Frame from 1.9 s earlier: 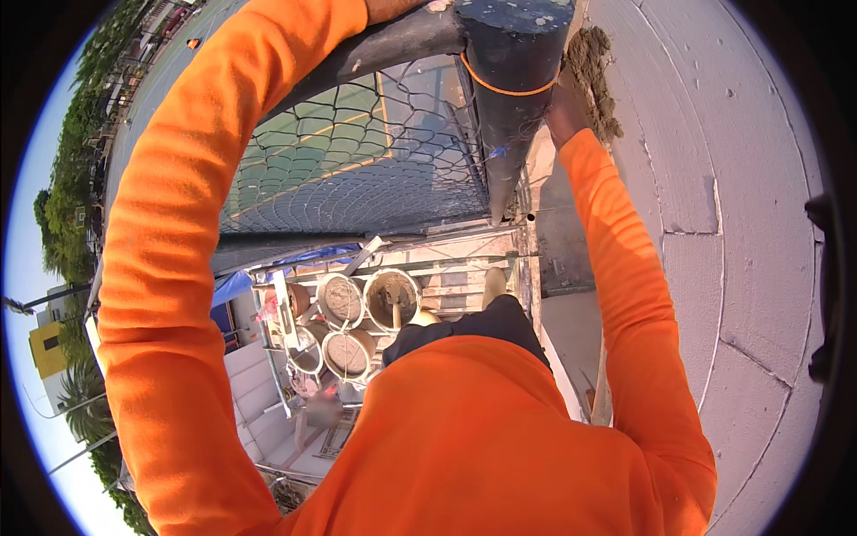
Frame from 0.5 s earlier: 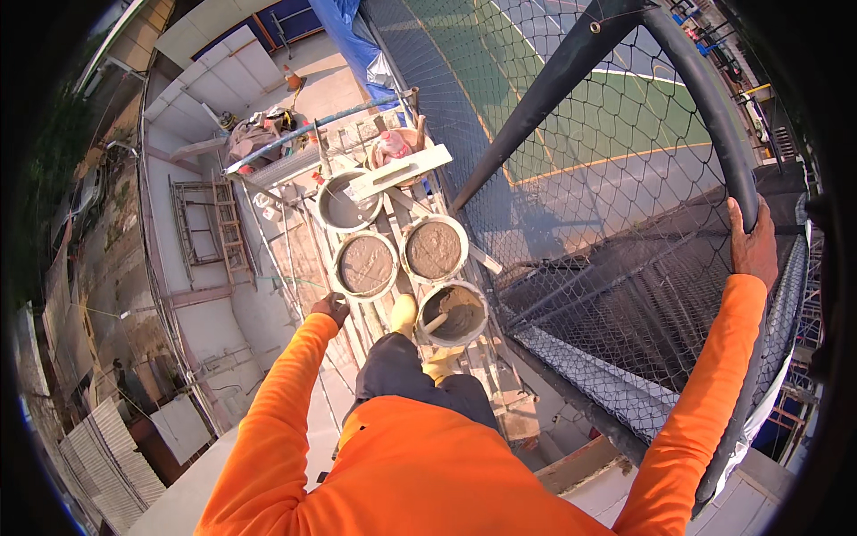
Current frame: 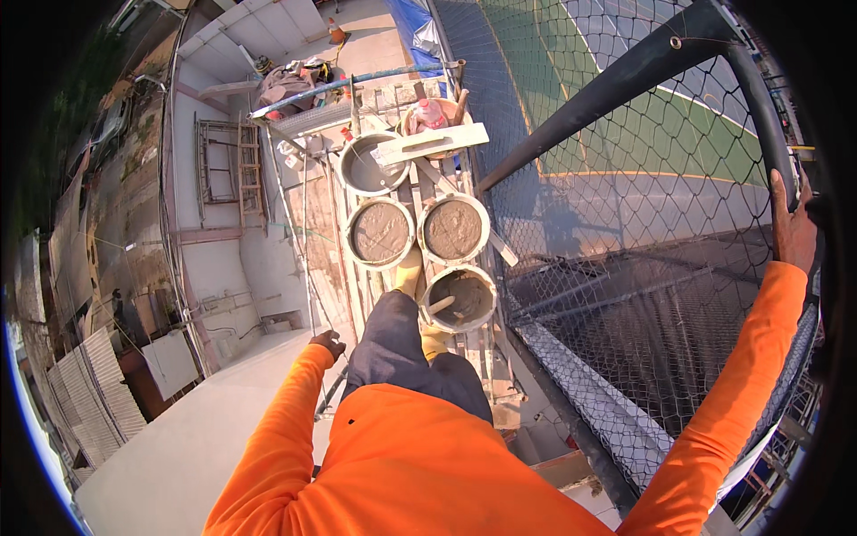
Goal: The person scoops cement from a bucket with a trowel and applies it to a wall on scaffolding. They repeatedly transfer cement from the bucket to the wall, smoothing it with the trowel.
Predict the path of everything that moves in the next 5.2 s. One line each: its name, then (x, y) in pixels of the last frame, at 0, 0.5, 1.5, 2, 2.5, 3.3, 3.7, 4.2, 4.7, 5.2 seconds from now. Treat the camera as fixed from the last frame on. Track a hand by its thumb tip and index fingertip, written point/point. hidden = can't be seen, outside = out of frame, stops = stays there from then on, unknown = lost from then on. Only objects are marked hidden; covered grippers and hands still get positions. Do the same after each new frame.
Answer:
bundle of thin dark tie wires: hidden (337, 122) (387, 102) (351, 72) (343, 113) (368, 240) (366, 205) (271, 90) (361, 65) (397, 73)
left hand: (343, 344)/(335, 335) (323, 165)/(318, 162) (378, 113)/(384, 110) (345, 95)/(344, 90) (327, 76)/(322, 68) (340, 154)/(328, 138) (335, 137)/(326, 126) (288, 113)/(282, 105) (356, 103)/(359, 86) (461, 282)/(449, 295)
right hand: (775, 178)/(802, 174) (551, 105)/(582, 78) (454, 123)/(470, 106) (618, 105)/(658, 95) (749, 105)/(780, 117) (474, 294)/(471, 278) (461, 288)/(463, 272) (577, 340)/(578, 353) (529, 393)/(526, 401) (476, 321)/(479, 324)

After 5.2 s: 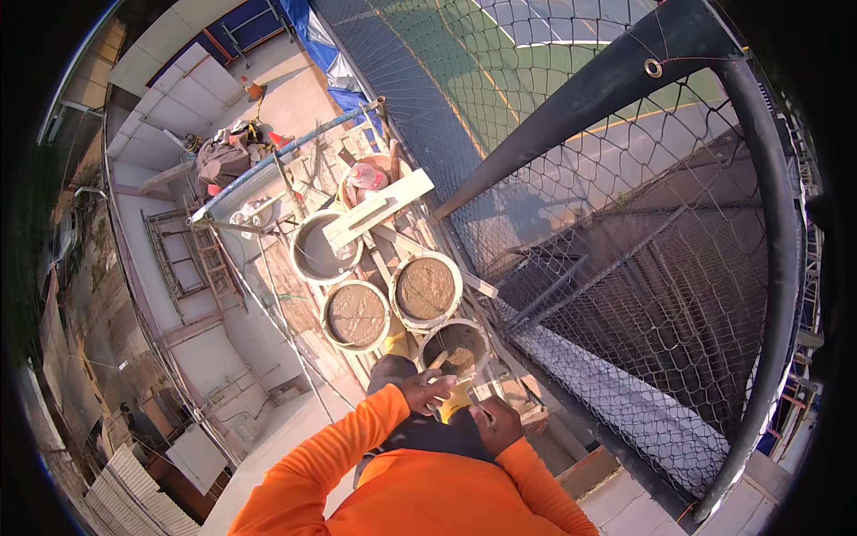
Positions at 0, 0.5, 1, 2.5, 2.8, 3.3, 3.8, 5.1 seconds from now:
single piece of thin tie wire: hidden (598, 375) (638, 457) hidden hidden (585, 490) (624, 456) (612, 438)
left hand: (452, 377)/(444, 379) (560, 423)/(561, 407) (676, 443)/(696, 409) (656, 436)/(649, 434) (635, 463)/(629, 459) (594, 489)/(587, 483) (609, 436)/(618, 424) (615, 427)/(603, 416)
right hand: (477, 410)/(480, 410) (607, 423)/(605, 381) (632, 460)/(627, 447) (545, 530)/(545, 523) (531, 523)/(529, 517) (579, 499)/(580, 492) (625, 455)/(625, 451) (609, 444)/(612, 436)

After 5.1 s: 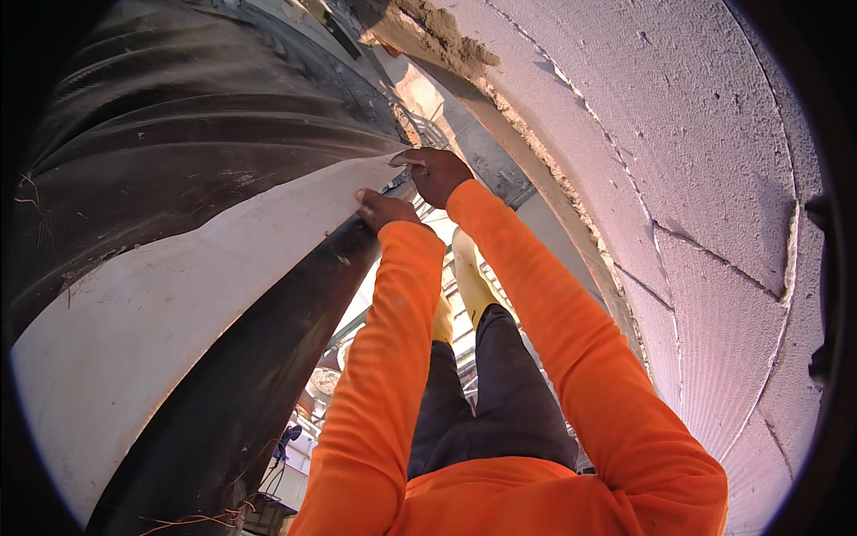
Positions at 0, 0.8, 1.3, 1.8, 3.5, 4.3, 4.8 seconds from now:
single piece of thin tie wire: (396, 165) (371, 187) (370, 189) (367, 186) hidden hidden hidden
left hand: (358, 195)/(363, 202) (362, 193)/(367, 197) (361, 191)/(366, 195) (360, 190)/(372, 193) (363, 185)/(374, 179) stops
right hand: (413, 166)/(396, 163) (380, 181)/(370, 182) (374, 185)/(367, 186) (373, 184)/(366, 184) (369, 190)/(370, 183) stops

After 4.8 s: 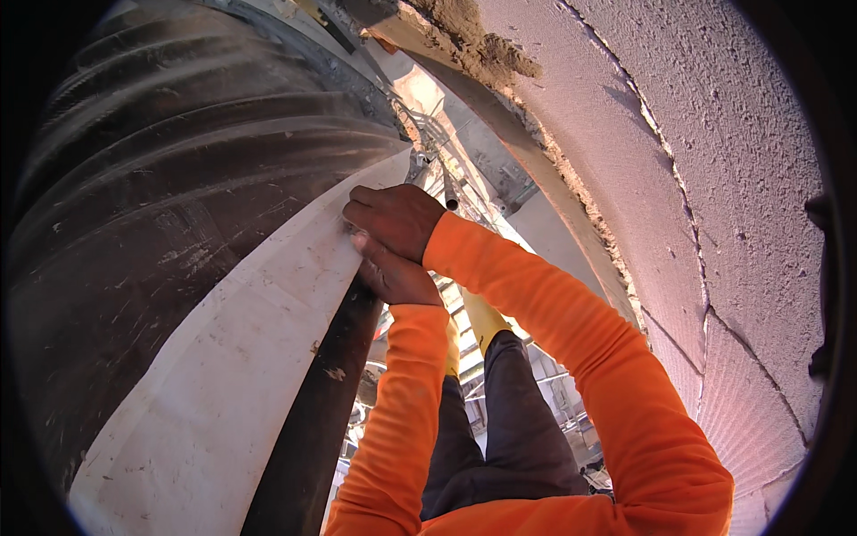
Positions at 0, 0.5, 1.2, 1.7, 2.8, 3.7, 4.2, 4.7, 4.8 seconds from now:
single piece of thin tie wire: hidden hidden hidden hidden (375, 230) (345, 222) (333, 235) hidden hidden
left hand: (351, 237)/(370, 215) (355, 230)/(376, 210) (362, 229)/(371, 208) (370, 222)/(385, 207) (383, 208)/(378, 193) (443, 298)/(399, 265) (343, 320)/(335, 308) (339, 297)/(319, 282) (336, 293)/(311, 282)
right hand: (362, 237)/(363, 220) (357, 238)/(358, 224) (365, 232)/(358, 219) (375, 223)/(372, 211) (370, 218)/(365, 209) (354, 220)/(348, 213) (345, 233)/(338, 231) (336, 225)/(322, 224) (324, 236)/(308, 230)

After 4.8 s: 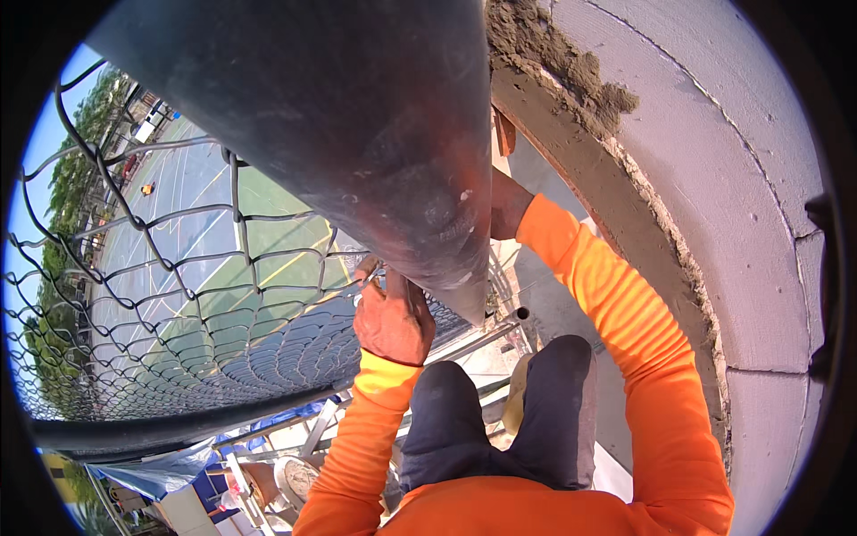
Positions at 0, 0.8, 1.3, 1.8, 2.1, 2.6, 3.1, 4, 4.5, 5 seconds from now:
single piece of thin tie wire: hidden hidden hidden hidden hidden hidden hidden (481, 251) (469, 266) (468, 245)
left hand: (414, 283)/(399, 248) (448, 303)/(396, 252) (443, 295)/(407, 223) (420, 311)/(384, 260) (432, 307)/(408, 242) (446, 307)/(407, 240) (437, 288)/(420, 239) (392, 266)/(384, 237) (371, 270)/(370, 260) (382, 297)/(378, 287)
right hand: (436, 208)/(421, 199) (493, 175)/(490, 167) (502, 184)/(500, 177) (425, 192)/(428, 185) (425, 187)/(419, 174) (450, 176)/(444, 169) (457, 180)/(451, 175) (490, 302)/(489, 264) (485, 321)/(482, 279) (504, 297)/(484, 269)

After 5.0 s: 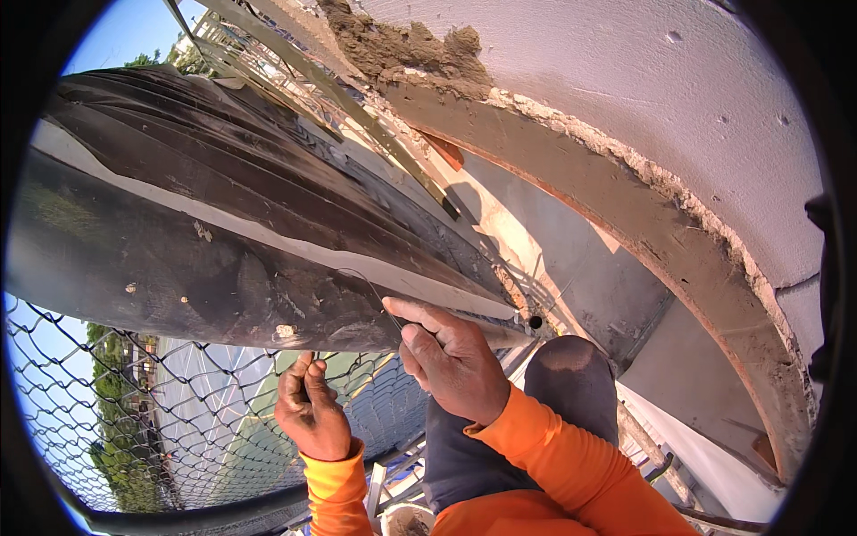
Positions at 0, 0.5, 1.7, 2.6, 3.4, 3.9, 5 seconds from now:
single piece of thin tie wire: (368, 285) (389, 301) (351, 345) hidden (350, 351) (337, 347) (351, 327)
left hand: (311, 362)/(311, 353) (322, 416)/(327, 404) (354, 363)/(374, 359) (368, 366)/(358, 367) (202, 408)/(170, 410) (206, 378)/(158, 394) (218, 372)/(163, 389)
right hand: (412, 328)/(393, 304) (414, 321)/(404, 317) (377, 353)/(371, 352) (358, 365)/(362, 350) (378, 360)/(400, 339) (360, 348)/(375, 351) (384, 314)/(375, 334)

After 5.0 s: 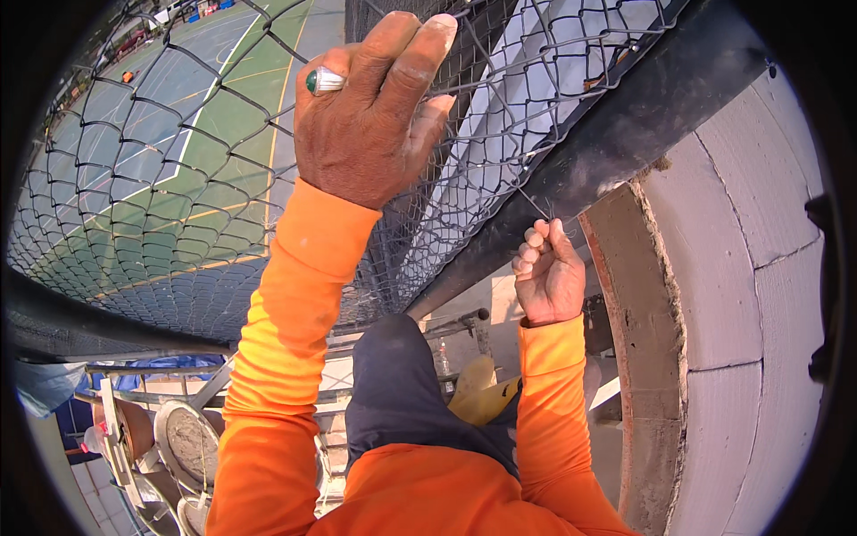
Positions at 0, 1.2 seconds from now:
single piece of thin tie wire: (536, 205) (522, 232)
left hand: (435, 100)/(450, 31) (382, 157)/(424, 38)
right hand: (560, 220)/(541, 224) (505, 246)/(490, 249)

